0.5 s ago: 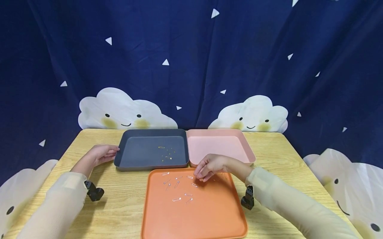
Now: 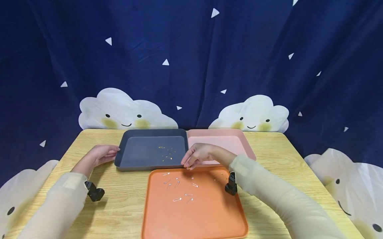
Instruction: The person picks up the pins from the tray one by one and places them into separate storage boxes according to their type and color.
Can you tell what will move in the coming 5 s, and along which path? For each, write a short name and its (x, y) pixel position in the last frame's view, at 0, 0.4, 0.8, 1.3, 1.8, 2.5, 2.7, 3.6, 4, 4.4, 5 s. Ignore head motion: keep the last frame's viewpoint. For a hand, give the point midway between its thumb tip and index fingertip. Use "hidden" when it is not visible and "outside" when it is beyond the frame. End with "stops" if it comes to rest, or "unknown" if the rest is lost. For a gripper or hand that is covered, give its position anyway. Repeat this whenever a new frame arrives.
gold safety pin: (186, 167) (177, 154) (171, 147) (160, 147) (158, 154) stops
gold safety pin: hidden hidden hidden hidden hidden hidden hidden (214, 181) (210, 186) (208, 187) (196, 174)
right hand: (186, 165) (178, 153) (172, 146) (162, 147) (159, 146) (192, 169) (207, 177) (218, 181) (213, 187) (210, 186) (197, 173)

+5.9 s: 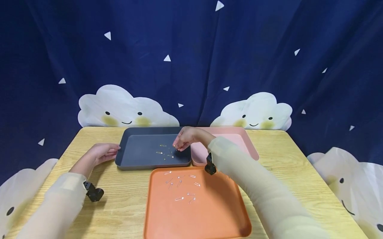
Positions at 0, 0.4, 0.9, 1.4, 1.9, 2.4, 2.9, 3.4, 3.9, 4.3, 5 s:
gold safety pin: (175, 147) (168, 146) (165, 145) (165, 149) stops
gold safety pin: hidden hidden hidden hidden hidden hidden (213, 186) (206, 187) (197, 179) (188, 166) (173, 142)
right hand: (178, 147) (171, 146) (168, 144) (186, 155) (212, 173) (219, 181) (215, 183) (208, 184) (198, 177) (187, 162) (174, 142)

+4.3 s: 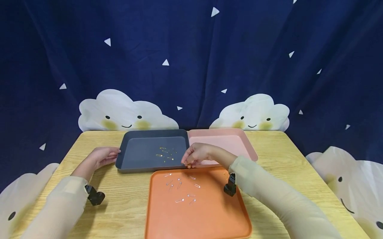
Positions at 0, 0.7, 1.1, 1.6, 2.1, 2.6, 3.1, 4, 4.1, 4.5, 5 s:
gold safety pin: (188, 166) (173, 144) (167, 144) (172, 149) stops
gold safety pin: hidden hidden hidden hidden hidden hidden hidden (211, 180) (210, 181) (210, 184) (205, 188)
right hand: (186, 164) (174, 144) (169, 143) unknown

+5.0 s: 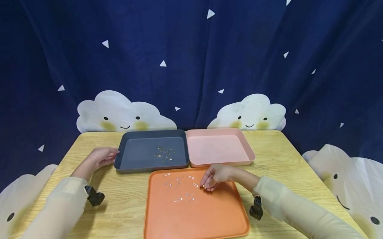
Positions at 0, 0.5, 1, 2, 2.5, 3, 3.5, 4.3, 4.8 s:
gold safety pin: (203, 187) (196, 177) (187, 166) (173, 144) (169, 141) stops
gold safety pin: hidden hidden hidden hidden hidden hidden hidden (216, 178) (208, 183)
right hand: (206, 187) (198, 176) (188, 165) (175, 143) (171, 140) (183, 149) (210, 174) (219, 179) (211, 183)

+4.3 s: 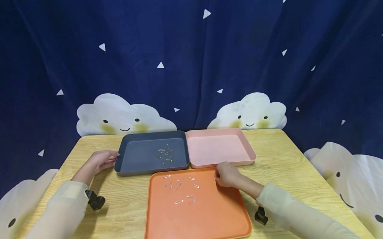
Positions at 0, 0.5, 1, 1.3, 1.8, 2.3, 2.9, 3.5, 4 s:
gold safety pin: (216, 179) (209, 184) (193, 178) (184, 172) (170, 156) (156, 148) stops
left hand: (120, 155) (120, 155) (121, 155) (120, 155) (120, 154) (120, 154) (121, 154) (117, 153) (142, 152)
right hand: (220, 179) (211, 183) (194, 176) (186, 170) (171, 155) (160, 147) (178, 151) (232, 138) (251, 137)

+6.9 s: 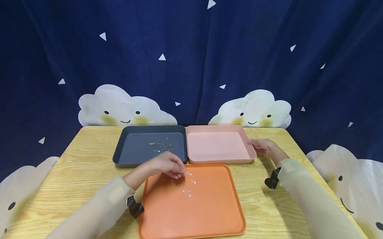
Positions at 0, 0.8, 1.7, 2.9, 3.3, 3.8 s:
silver safety pin: (183, 174) (199, 146) hidden (199, 146) stops
left hand: (185, 172) (202, 145) (200, 142) (197, 167) (193, 192) (191, 198)

